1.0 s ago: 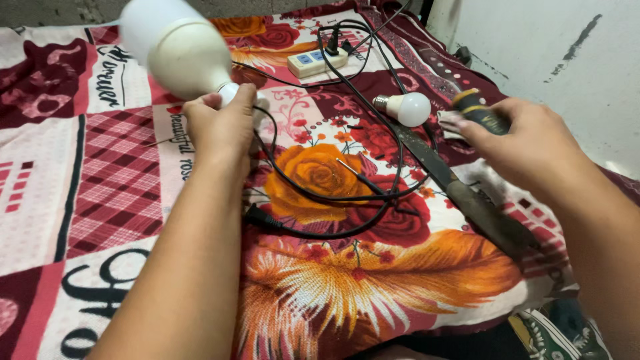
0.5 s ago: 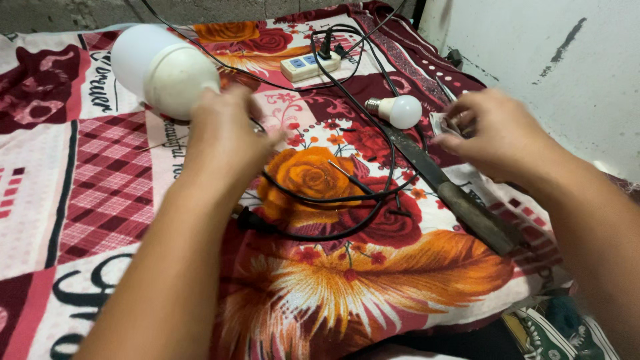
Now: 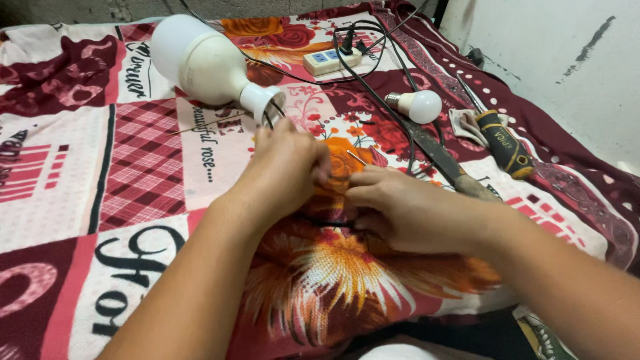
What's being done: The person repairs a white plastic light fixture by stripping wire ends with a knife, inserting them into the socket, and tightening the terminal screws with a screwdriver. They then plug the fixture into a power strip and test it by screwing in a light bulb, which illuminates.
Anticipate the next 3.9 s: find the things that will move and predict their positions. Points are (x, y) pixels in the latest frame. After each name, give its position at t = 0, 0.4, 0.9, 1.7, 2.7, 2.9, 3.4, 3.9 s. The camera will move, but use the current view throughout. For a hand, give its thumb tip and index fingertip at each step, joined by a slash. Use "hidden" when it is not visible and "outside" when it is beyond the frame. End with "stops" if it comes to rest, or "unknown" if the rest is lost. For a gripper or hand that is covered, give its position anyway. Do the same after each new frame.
black power cord with plug: (330, 222) (372, 149) (423, 131) (384, 151) (395, 127) (397, 127) stops
small white light bulb: (418, 106) (418, 106) (406, 70) (475, 179) stops
left hand: (310, 176)/(319, 179) (265, 139)/(268, 138) (359, 123)/(362, 121) (349, 131)/(338, 119) (416, 175)/(406, 151) (382, 134)/(373, 134) (370, 140)/(362, 142) (367, 138)/(357, 141)
right hand: (358, 228)/(348, 222) (433, 20)/(427, 30) (457, 29)/(457, 33) (378, 26)/(391, 22) (351, 16)/(359, 10) (353, 25)/(358, 18) (350, 20)/(362, 10) (348, 23)/(357, 17)

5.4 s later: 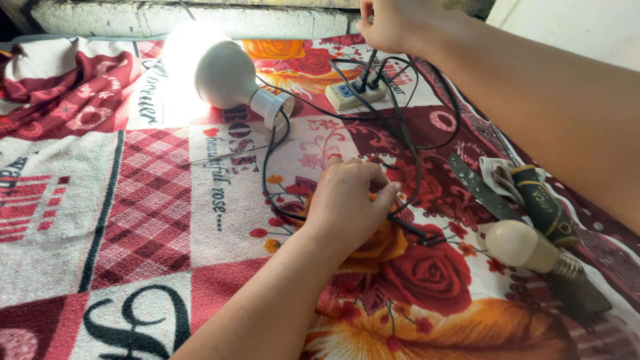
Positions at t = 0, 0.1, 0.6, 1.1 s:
black power cord with plug: (418, 170) (420, 171) (440, 201) (440, 201)
left hand: (396, 189)/(381, 187) (395, 188)/(382, 185) (354, 181)/(346, 176) (341, 195)/(332, 189)
right hand: (361, 28)/(368, 22) (370, 16)/(378, 12) (435, 155)/(442, 147) (530, 213)/(500, 189)

